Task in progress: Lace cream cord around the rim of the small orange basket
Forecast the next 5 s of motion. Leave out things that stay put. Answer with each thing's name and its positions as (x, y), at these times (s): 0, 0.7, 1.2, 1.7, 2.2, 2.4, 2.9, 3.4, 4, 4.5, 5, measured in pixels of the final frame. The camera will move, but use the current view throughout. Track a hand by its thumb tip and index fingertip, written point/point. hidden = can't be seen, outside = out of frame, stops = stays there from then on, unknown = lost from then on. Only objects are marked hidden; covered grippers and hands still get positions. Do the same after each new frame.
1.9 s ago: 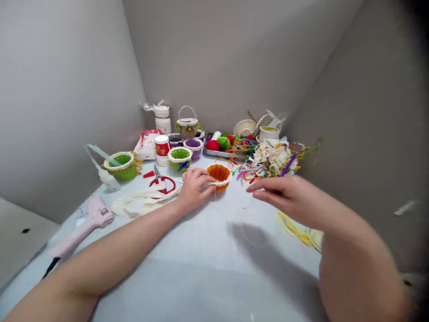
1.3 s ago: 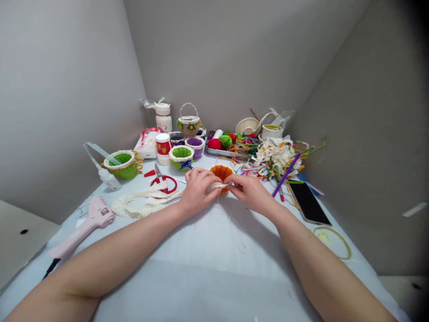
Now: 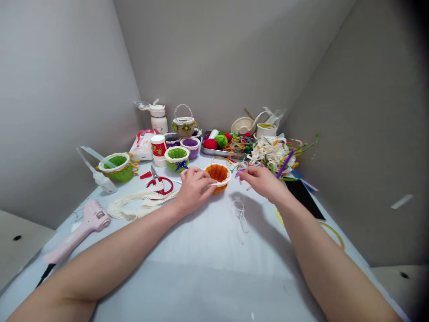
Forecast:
thin cream cord: (238, 201) (225, 197) (225, 195) (230, 193) (228, 192) (228, 192) (229, 192) (227, 197) (224, 189) (211, 185) (212, 205)
right hand: (239, 173)/(242, 181) (223, 186)/(221, 186) (224, 185)/(222, 185) (236, 176)/(229, 179) (228, 182)/(227, 187) (227, 183)/(226, 189) (227, 185)/(226, 191) (225, 183)/(225, 192) (223, 178)/(213, 179) (207, 201)/(203, 205) (205, 225)/(205, 227)

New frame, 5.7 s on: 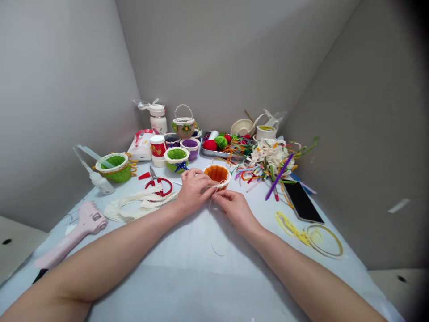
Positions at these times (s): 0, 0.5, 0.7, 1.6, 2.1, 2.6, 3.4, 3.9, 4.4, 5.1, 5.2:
thin cream cord: (211, 208) (216, 211) (215, 219) (208, 228) (209, 233) stops
right hand: (212, 194)/(212, 198) (215, 287)/(211, 297) (219, 206)/(219, 208) (213, 235)/(210, 234) (225, 187)/(219, 186) (227, 185)/(222, 184) (234, 186)/(230, 185) (230, 186)/(225, 188) (229, 187)/(224, 187) (227, 189)/(225, 192) (227, 188)/(224, 191)

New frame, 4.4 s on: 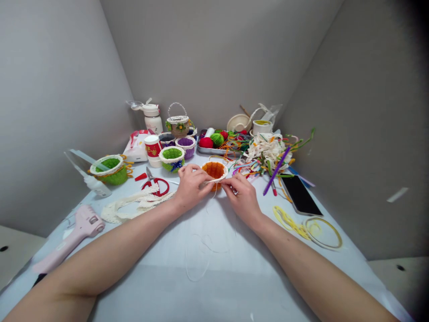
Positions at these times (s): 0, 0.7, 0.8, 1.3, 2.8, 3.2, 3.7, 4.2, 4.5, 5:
thin cream cord: (205, 233) (204, 234) (205, 234) (206, 227) (217, 193) (216, 193) (223, 197) (234, 202) (220, 188) (235, 164)
right hand: (224, 184)/(219, 184) (222, 186)/(220, 189) (222, 185)/(220, 188) (220, 180)/(226, 181) (232, 171)/(233, 171) (220, 182)/(219, 185) unknown

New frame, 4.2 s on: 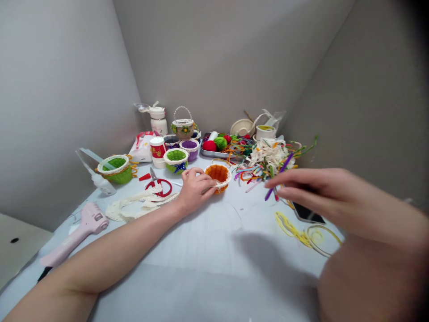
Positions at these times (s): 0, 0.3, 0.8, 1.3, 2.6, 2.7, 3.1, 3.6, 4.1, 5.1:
thin cream cord: (236, 206) (223, 191) (238, 168) (234, 169) (248, 178) (245, 183) (226, 186) (222, 187) stops
left hand: (216, 186)/(218, 186) (216, 187)/(219, 186) (217, 186)/(218, 186) (211, 184)/(212, 175) (213, 185)/(216, 180) (216, 185)/(218, 183) (221, 185)/(223, 182) (210, 183)/(206, 182) (209, 183)/(216, 184) (219, 184)/(219, 182)
right hand: (281, 191)/(272, 187) (224, 182)/(222, 184) (250, 153)/(248, 157) (242, 164)/(238, 159) (262, 177)/(264, 181) (257, 176)/(258, 179) (229, 186)/(224, 184) (228, 185)/(223, 186) (228, 186)/(223, 187) (224, 185)/(223, 186)

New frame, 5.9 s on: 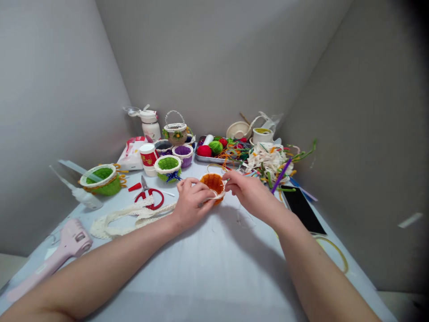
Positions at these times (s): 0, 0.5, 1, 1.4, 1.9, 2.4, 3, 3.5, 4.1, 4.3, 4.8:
small orange woven basket: (212, 188) (213, 188) (213, 188) (214, 190) (214, 191) (215, 191) (213, 184) (212, 190) (200, 184) stops
thin cream cord: (226, 191) (222, 199) (222, 200) (222, 202) (221, 206) (219, 202) (206, 193) (210, 216) (208, 203) (208, 211) (209, 213)
left hand: (215, 197)/(215, 199) (214, 202)/(216, 204) (214, 202)/(216, 203) (214, 202)/(217, 204) (216, 203)/(219, 205) (215, 201)/(216, 203) (209, 195)/(210, 197) (208, 194)/(208, 196) (204, 192)/(203, 194) stops
right hand: (232, 185)/(222, 184) (226, 192)/(224, 198) (224, 193)/(223, 200) (224, 194)/(224, 201) (220, 199)/(221, 207) (219, 195)/(213, 196) (196, 212)/(198, 218) outside (210, 196)/(206, 196) (213, 196)/(210, 191) (208, 197)/(207, 197)

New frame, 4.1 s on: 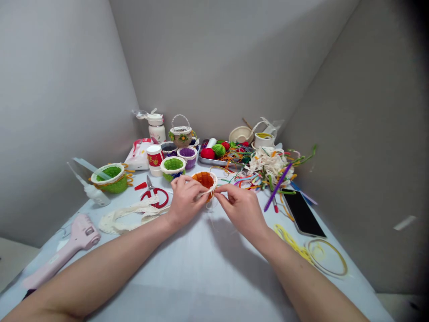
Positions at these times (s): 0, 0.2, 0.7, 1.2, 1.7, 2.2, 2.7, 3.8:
thin cream cord: (212, 202) (212, 210) (212, 212) (211, 236) (211, 215) (214, 227) (215, 221) (217, 222)
right hand: (215, 195)/(211, 195) (217, 196)/(214, 192) (212, 197)/(211, 197) (221, 304)/(229, 321) (210, 204)/(209, 210) (222, 299)/(222, 296) (223, 199)/(217, 197) (228, 195)/(223, 198)

